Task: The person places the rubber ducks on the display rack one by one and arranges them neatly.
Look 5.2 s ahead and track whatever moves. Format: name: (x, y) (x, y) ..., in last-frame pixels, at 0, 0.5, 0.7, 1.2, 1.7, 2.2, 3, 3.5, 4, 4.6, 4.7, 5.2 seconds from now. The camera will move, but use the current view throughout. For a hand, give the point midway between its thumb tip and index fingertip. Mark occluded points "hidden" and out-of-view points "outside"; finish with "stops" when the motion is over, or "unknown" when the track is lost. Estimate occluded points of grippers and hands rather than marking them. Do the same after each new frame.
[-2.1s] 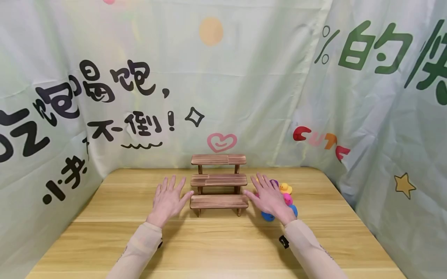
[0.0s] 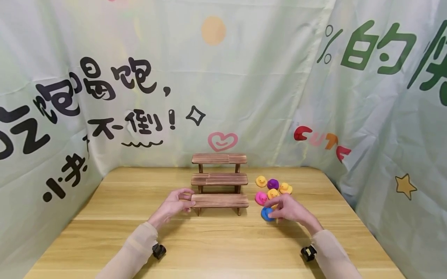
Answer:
blue rubber duck: (267, 214) (266, 214) (265, 214) (264, 214) (261, 213) (255, 197) (249, 183) (240, 178) (228, 175) (224, 162) (223, 161) (218, 157)
right hand: (270, 212) (268, 216) (267, 215) (266, 215) (264, 212) (259, 197) (254, 181) (244, 176) (232, 172) (228, 159) (227, 157) (221, 153)

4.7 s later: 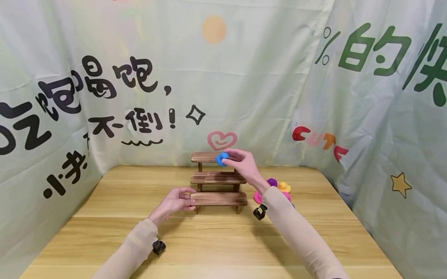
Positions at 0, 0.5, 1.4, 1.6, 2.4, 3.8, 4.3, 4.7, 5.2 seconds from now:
blue rubber duck: (223, 160) (218, 155) (211, 154) (209, 153) (203, 154) stops
right hand: (226, 156) (221, 152) (214, 150) (211, 150) (206, 150) (215, 151) (225, 154) (233, 158) (246, 165)

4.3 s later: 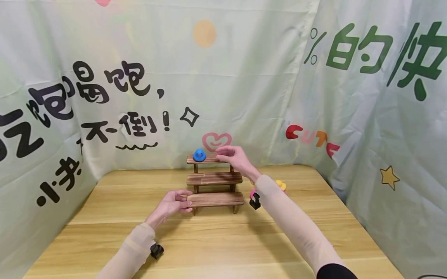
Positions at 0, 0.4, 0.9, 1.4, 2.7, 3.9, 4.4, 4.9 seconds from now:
right hand: (220, 155) (228, 158) (241, 165) (254, 176) (275, 195) (276, 204) stops

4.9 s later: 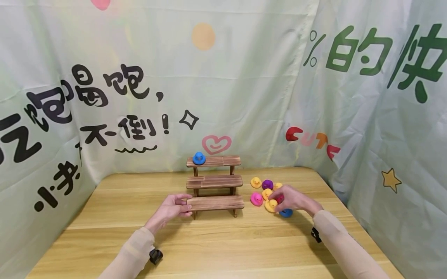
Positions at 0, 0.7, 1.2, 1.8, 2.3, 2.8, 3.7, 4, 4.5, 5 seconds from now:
yellow rubber duck: (271, 205) (266, 194) (255, 187) (245, 179) (236, 171) (229, 164) (217, 158) (214, 157) stops
right hand: (275, 207) (269, 195) (258, 188) (247, 177) (239, 170) (232, 162) (219, 155) (217, 155) stops

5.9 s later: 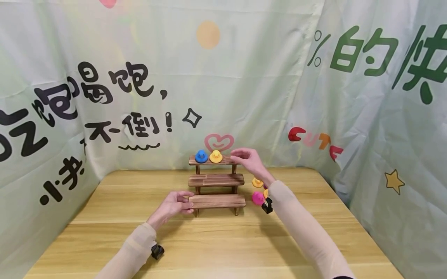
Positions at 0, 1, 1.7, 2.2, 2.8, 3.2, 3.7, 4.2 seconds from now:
blue rubber duck: (289, 208) (289, 208) (289, 208) (285, 209) (286, 210) (283, 207) (274, 198) (264, 190)
right hand: (234, 157) (256, 179) (282, 197) (287, 208) (289, 212) (286, 207) (275, 199) (266, 190)

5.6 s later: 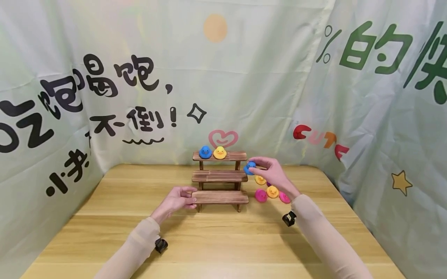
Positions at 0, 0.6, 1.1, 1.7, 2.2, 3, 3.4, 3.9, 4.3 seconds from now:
blue rubber duck: (250, 168) (241, 159) (239, 154) (234, 154) stops
right hand: (253, 165) (245, 155) (242, 151) (236, 150) (236, 151) (239, 148) (249, 149) (255, 159) (256, 177)

